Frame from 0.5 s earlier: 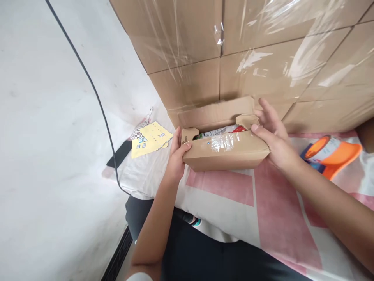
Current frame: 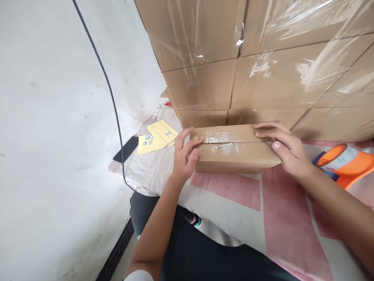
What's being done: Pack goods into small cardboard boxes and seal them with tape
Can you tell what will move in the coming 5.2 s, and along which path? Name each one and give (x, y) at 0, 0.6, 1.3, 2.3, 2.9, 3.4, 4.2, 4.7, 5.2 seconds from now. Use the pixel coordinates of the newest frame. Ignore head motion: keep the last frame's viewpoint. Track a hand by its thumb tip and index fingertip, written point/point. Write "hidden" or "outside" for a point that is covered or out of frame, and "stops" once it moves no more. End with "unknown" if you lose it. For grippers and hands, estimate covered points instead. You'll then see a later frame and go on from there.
small cardboard box: (235, 148) (234, 147) (231, 148) (225, 148) (213, 146) stops
orange and blue tape dispenser: (344, 165) (344, 165) (344, 165) (336, 172) (358, 170) (352, 168) outside stops
yellow sticker sheet: (163, 132) (162, 131) (165, 133) (175, 137) stops
left hand: (197, 149)/(203, 141) (178, 142)/(166, 134) (162, 146)/(166, 142) (228, 151)/(226, 139) (331, 182)/(324, 184) (333, 184)/(326, 189) (343, 204)/(328, 211) (355, 205)/(344, 212) (369, 205)/(363, 215)
right hand: (272, 141)/(254, 137) (283, 150)/(257, 133) (279, 149)/(256, 133) (351, 168)/(334, 169) (367, 177)/(355, 179) (357, 171)/(353, 180) outside/(373, 178) outside outside

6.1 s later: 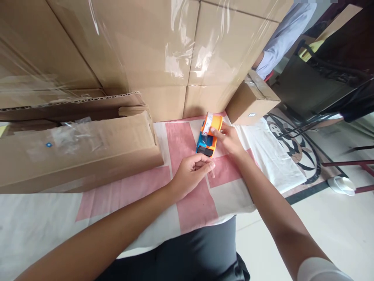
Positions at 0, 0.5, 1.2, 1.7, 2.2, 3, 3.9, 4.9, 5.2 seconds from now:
small cardboard box: (82, 148) (82, 148) (82, 148) (99, 147) (111, 146) (98, 148) stops
yellow sticker sheet: outside outside outside outside outside outside outside (99, 215) (113, 205)
strip of clear tape: (212, 166) (208, 158) (199, 165) (137, 117) (104, 128) (87, 127) (102, 126) stops
left hand: (218, 163)/(214, 169) (211, 157)/(208, 162) (202, 169)/(195, 154) (115, 162)/(30, 105) (115, 155)/(82, 113) (118, 164)/(120, 136) outside (49, 263)/(22, 237) (97, 226)/(75, 194)
right hand: (211, 126)/(211, 132) (205, 156)/(209, 156) (203, 165)/(204, 171) (136, 103)/(158, 126) (97, 105)/(102, 112) (127, 172)/(97, 124) (142, 182)/(139, 158) (101, 226)/(101, 213) (107, 231)/(94, 208)

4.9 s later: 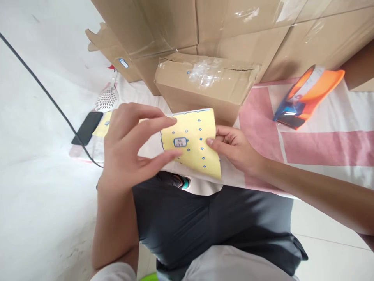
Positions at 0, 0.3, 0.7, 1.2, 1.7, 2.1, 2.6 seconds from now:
small cardboard box: (205, 86) (205, 86) (205, 86) (205, 86) (205, 86) (205, 86) (198, 92)
yellow sticker sheet: (193, 142) (201, 139) (182, 153) (160, 131) (153, 128) stops
small white label sticker: hidden hidden hidden (70, 94) (158, 132) (222, 143) (251, 111)
strip of clear tape: (205, 73) (205, 73) (205, 73) (205, 73) (205, 73) (205, 73) (185, 84)
left hand: (183, 147)/(181, 122) (195, 146)/(187, 119) unknown
right hand: (204, 141)/(197, 139) (209, 145)/(198, 131) (200, 166)/(186, 160) (169, 147)/(152, 143) (162, 140)/(159, 130) (229, 143)/(228, 151) (256, 116)/(257, 122)

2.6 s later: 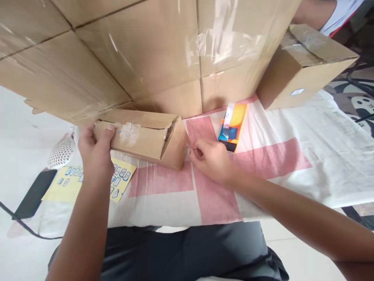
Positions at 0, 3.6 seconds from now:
small cardboard box: (142, 138) (289, 73)
left hand: (108, 127)/(98, 119) (48, 98)/(43, 97)

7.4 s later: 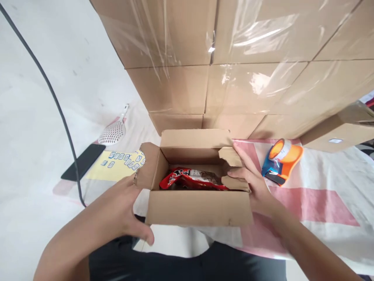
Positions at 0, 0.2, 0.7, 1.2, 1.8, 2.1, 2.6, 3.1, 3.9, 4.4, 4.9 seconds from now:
small cardboard box: (196, 181) (201, 182) (199, 166) (201, 176) (200, 169) (201, 169) (199, 174) (199, 172) (198, 176) (202, 178) (196, 183)
orange and blue tape dispenser: (282, 162) (282, 162) (282, 162) (282, 162) (282, 162) (282, 162) (282, 162) (282, 162) (278, 162) (301, 172) (347, 199)
left hand: (156, 232)/(165, 178) (160, 210)/(166, 169) (167, 167)/(153, 140) (172, 166)/(169, 141) (172, 170)/(155, 128) (174, 167)/(154, 128) (182, 191)/(187, 167) (200, 194)/(206, 169) (230, 206)/(224, 177) (238, 203)/(228, 180) (323, 221)/(293, 191)
right hand: (230, 189)/(227, 176) (229, 191)/(229, 178) (246, 199)/(233, 179) (248, 193)/(231, 167) (251, 180)/(233, 177) (246, 177)/(233, 170) (251, 185)/(235, 164) (250, 187)/(234, 164) (283, 168)/(281, 163) (313, 174)/(309, 180) (367, 206)/(338, 201)

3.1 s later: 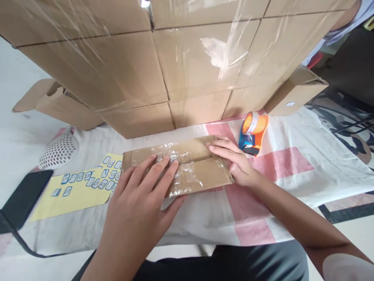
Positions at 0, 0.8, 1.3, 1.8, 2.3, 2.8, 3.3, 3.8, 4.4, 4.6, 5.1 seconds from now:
small cardboard box: (175, 168) (175, 172) (179, 174) (173, 182) stops
orange and blue tape dispenser: (253, 133) (253, 136) (279, 141) (330, 160) (308, 164) (282, 149) (288, 148) (292, 156) (293, 155) (336, 138) (305, 161)
strip of clear tape: hidden hidden hidden hidden hidden hidden hidden hidden (271, 190) (271, 198) (263, 209)
left hand: (180, 192)/(180, 163) (213, 195)/(201, 166) (220, 190)/(206, 168) (294, 179)/(266, 159) (304, 165)/(285, 169) (275, 160)/(265, 158) (278, 167)/(261, 155) (286, 175)/(266, 152) (275, 190)/(264, 168) (276, 195)/(257, 172) (269, 209)/(246, 180)
right hand: (229, 168)/(208, 149) (255, 139)/(252, 135) (279, 138)/(277, 144) (324, 156)/(302, 157) (293, 149)/(290, 148) (277, 145)/(276, 143) (281, 145)/(283, 145) (299, 143)/(292, 143) (316, 140)/(310, 146) (343, 132)/(336, 133) (292, 151)/(299, 136)

